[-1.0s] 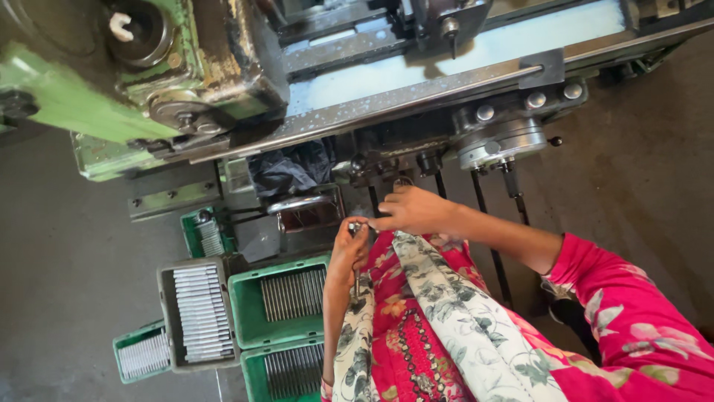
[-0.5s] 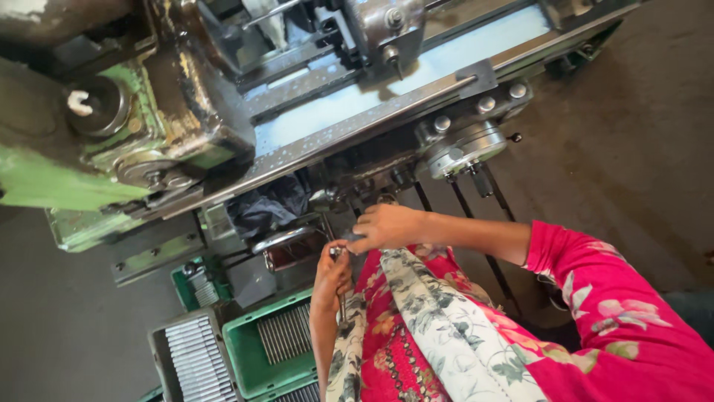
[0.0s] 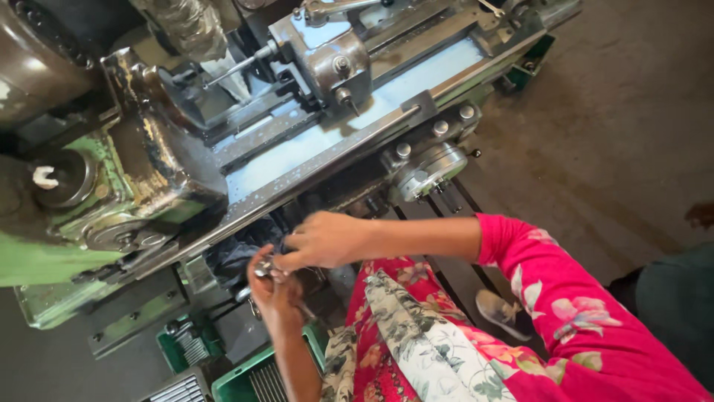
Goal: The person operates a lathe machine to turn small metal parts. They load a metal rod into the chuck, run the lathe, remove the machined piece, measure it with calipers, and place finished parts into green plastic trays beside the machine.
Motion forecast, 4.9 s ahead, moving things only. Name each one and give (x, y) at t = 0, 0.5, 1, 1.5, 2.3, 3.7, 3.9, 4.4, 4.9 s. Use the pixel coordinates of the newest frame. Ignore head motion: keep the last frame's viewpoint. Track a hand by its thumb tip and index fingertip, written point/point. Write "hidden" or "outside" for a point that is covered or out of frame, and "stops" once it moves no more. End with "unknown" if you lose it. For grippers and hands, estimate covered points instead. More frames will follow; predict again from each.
steel rod with clamp collar: (286, 290) (262, 296) (265, 296) (253, 303) (286, 284) (263, 294) (268, 283) (287, 216) (281, 170)
small metal wrench: hidden hidden hidden hidden hidden hidden hidden (302, 177) (301, 130)
left hand: (279, 267)/(268, 250) (231, 287)/(241, 280) (224, 296)/(221, 303) (226, 284)/(227, 285) (282, 249)/(287, 258) (261, 283)/(250, 285) (278, 258)/(279, 257) (283, 179)/(293, 205) (279, 132)/(285, 150)
right hand: (301, 264)/(282, 263) (233, 290)/(232, 278) (231, 293)/(225, 282) (222, 315)/(221, 306) (275, 280)/(270, 268) (249, 297)/(241, 286) (261, 278)/(254, 265) (297, 179)/(311, 171) (295, 132)/(305, 126)

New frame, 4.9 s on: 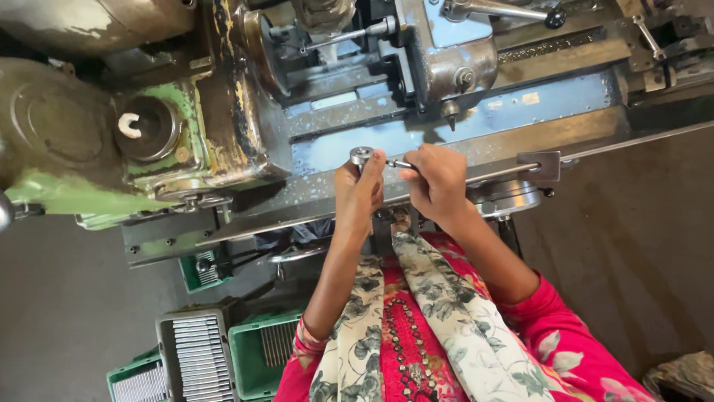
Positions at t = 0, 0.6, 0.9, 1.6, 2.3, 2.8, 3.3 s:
steel rod with clamp collar: (365, 192) (365, 193) (364, 195) (357, 198) (368, 173) (346, 79) (348, 55)
small metal wrench: (402, 165) (394, 163) (393, 164) (382, 170) (431, 135) hidden hidden
left hand: (375, 153)/(374, 171) (370, 154)/(366, 180) (367, 155)/(363, 186) (357, 158)/(359, 185) (369, 124)/(366, 154) (335, 44)/(335, 43) (322, 19)/(323, 28)
right hand: (396, 166)/(408, 161) (390, 164)/(402, 161) (386, 166)/(398, 162) (382, 169)/(392, 165) (422, 134)/(432, 130) (527, 22)/(550, 10) (537, 21)/(553, 15)

